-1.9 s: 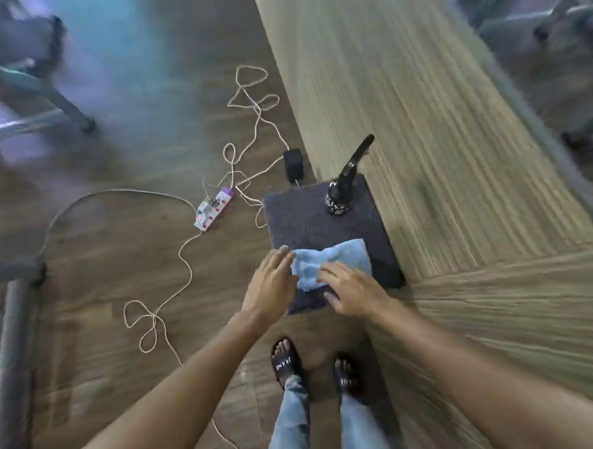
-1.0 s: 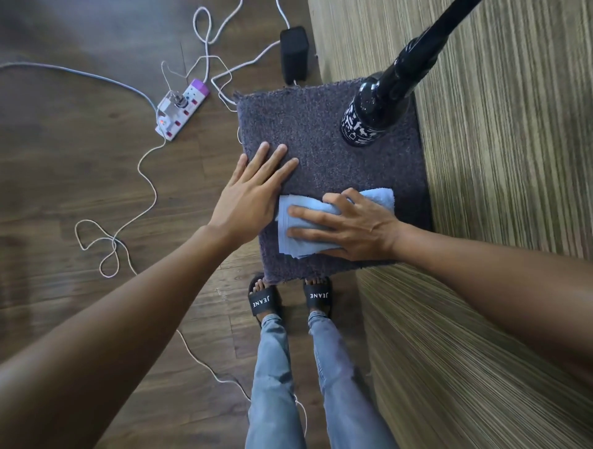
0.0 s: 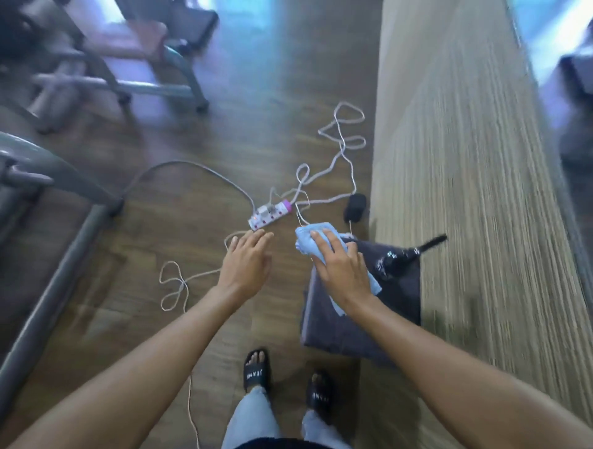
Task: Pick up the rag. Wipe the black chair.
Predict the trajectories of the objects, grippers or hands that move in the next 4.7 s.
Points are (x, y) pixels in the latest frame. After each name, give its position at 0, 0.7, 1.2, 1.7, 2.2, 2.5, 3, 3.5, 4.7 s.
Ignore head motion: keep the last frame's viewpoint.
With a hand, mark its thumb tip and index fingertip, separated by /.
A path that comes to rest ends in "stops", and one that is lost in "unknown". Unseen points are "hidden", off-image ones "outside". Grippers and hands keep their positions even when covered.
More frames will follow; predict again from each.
light blue folded rag: (334, 262) (179, 115) (183, 27) outside outside outside outside outside outside
left hand: (261, 255)/(265, 234) (116, 107)/(119, 89) (132, 10)/(136, 0) outside outside outside outside outside outside
right hand: (317, 257)/(315, 232) (150, 98)/(164, 86) (163, 3)/outside outside outside outside outside outside outside

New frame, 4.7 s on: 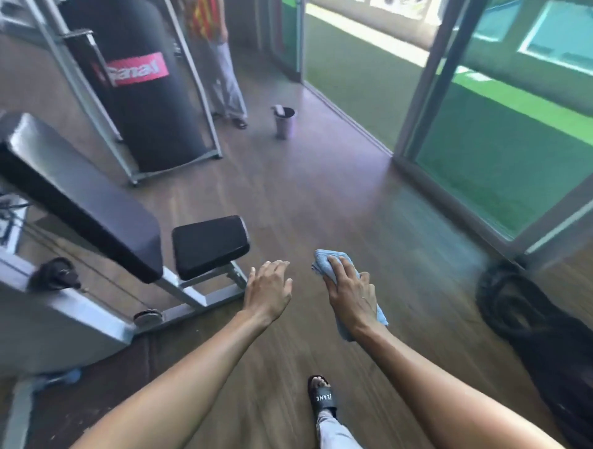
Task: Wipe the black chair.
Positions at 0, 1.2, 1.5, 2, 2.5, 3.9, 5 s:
light blue folded rag: (347, 290) (221, 240) (228, 240) (229, 228) (228, 221) (208, 229) (182, 247)
left hand: (288, 277)/(286, 260) (194, 252)/(190, 244) (199, 238)/(195, 233) (200, 239)/(195, 232) (200, 239)/(195, 231) (215, 218)/(210, 216) (189, 240)/(180, 233)
right hand: (324, 276)/(331, 258) (209, 239)/(211, 231) (218, 244)/(222, 233) (219, 231)/(222, 221) (219, 223)/(222, 214) (228, 222)/(230, 214) (227, 222)/(230, 215)

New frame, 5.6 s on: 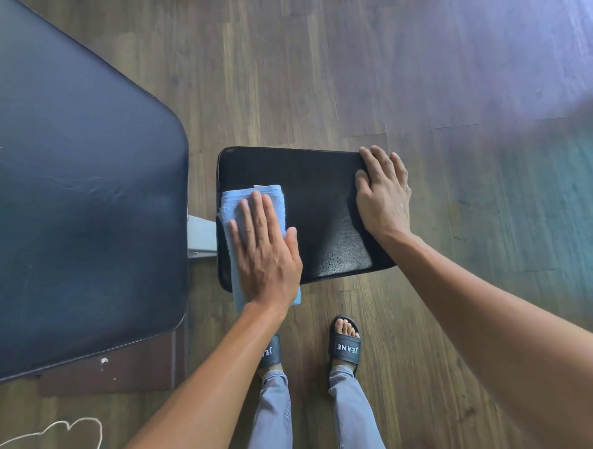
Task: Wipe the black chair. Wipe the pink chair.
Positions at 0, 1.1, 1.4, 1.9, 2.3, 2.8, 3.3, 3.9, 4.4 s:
light blue folded rag: (258, 243) (343, 229) (362, 185) (364, 238) (362, 207) (357, 206) (439, 197) outside hidden
left hand: (285, 227)/(257, 202) (265, 204)/(255, 181) (260, 210)/(246, 183) (260, 210)/(247, 183) (259, 211)/(247, 184) (261, 210)/(248, 183) (348, 176)/(339, 146) outside unknown
right hand: (363, 170)/(364, 147) (306, 233)/(331, 197) (331, 185)/(344, 153) (338, 247)/(348, 213) (332, 213)/(351, 176) (352, 226)/(342, 183) (443, 202)/(436, 151) outside unknown

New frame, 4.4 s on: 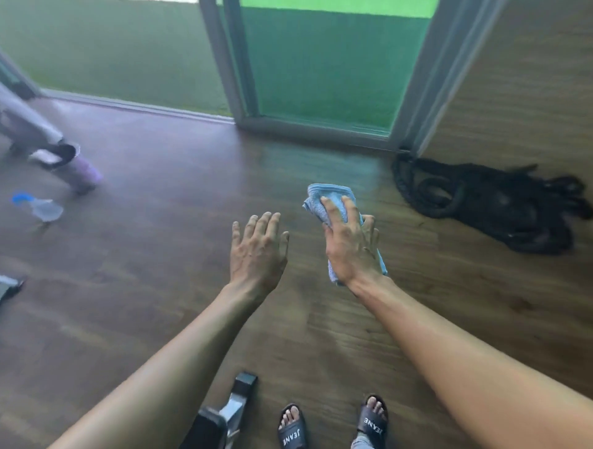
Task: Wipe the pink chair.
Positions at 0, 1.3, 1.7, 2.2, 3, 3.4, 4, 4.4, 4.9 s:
light blue folded rag: (343, 229) outside hidden hidden hidden hidden hidden hidden hidden
left hand: (284, 232)/(275, 210) outside unknown

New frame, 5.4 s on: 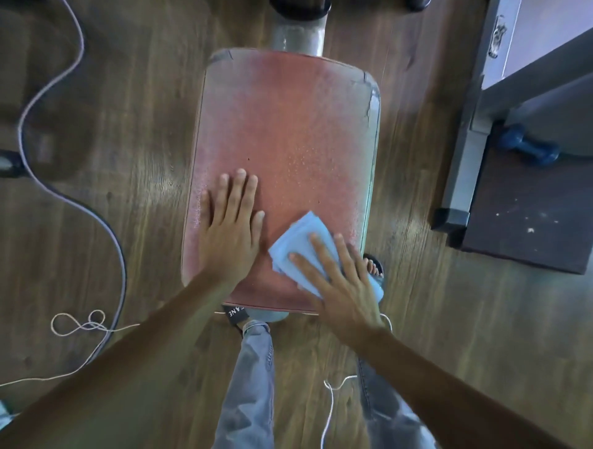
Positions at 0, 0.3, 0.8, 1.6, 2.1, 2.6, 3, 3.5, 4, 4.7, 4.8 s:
light blue folded rag: (320, 264) (330, 152) (342, 186) (273, 92) (267, 91) (212, 143) (205, 221) (257, 257) (308, 229) (207, 184) (208, 222)
left hand: (255, 211)/(245, 178) (254, 211)/(245, 177) (251, 201)/(244, 171) (239, 125)/(228, 95) (292, 73)/(278, 38) (240, 131)/(221, 94) (234, 212)/(218, 177) (299, 251)/(280, 215) (341, 226)/(333, 189) (229, 177)/(203, 147) (231, 208)/(203, 180)
right hand: (309, 280)/(297, 250) (314, 159)/(317, 126) (328, 201)/(330, 161) (304, 72)/(308, 42) (345, 96)/(352, 66) (342, 101)/(352, 70) (327, 185)/(348, 155) (342, 182)/(347, 155) (361, 182)/(352, 164) (349, 196)/(372, 161) (348, 197)/(372, 160)

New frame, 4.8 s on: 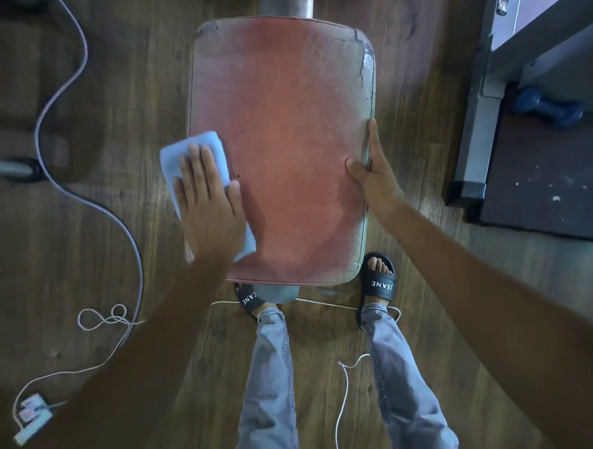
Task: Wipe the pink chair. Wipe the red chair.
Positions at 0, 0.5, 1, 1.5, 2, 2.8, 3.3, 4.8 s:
light blue folded rag: (206, 196) (303, 230) (323, 222) (322, 164) (327, 188) hidden hidden hidden
left hand: (228, 181)/(197, 154) (339, 217)/(312, 187) (229, 204)/(208, 177) stops
right hand: (347, 163)/(370, 123) (349, 158)/(364, 122) (285, 223)/(310, 187) (292, 176)/(306, 138) (328, 192)/(309, 158) unknown

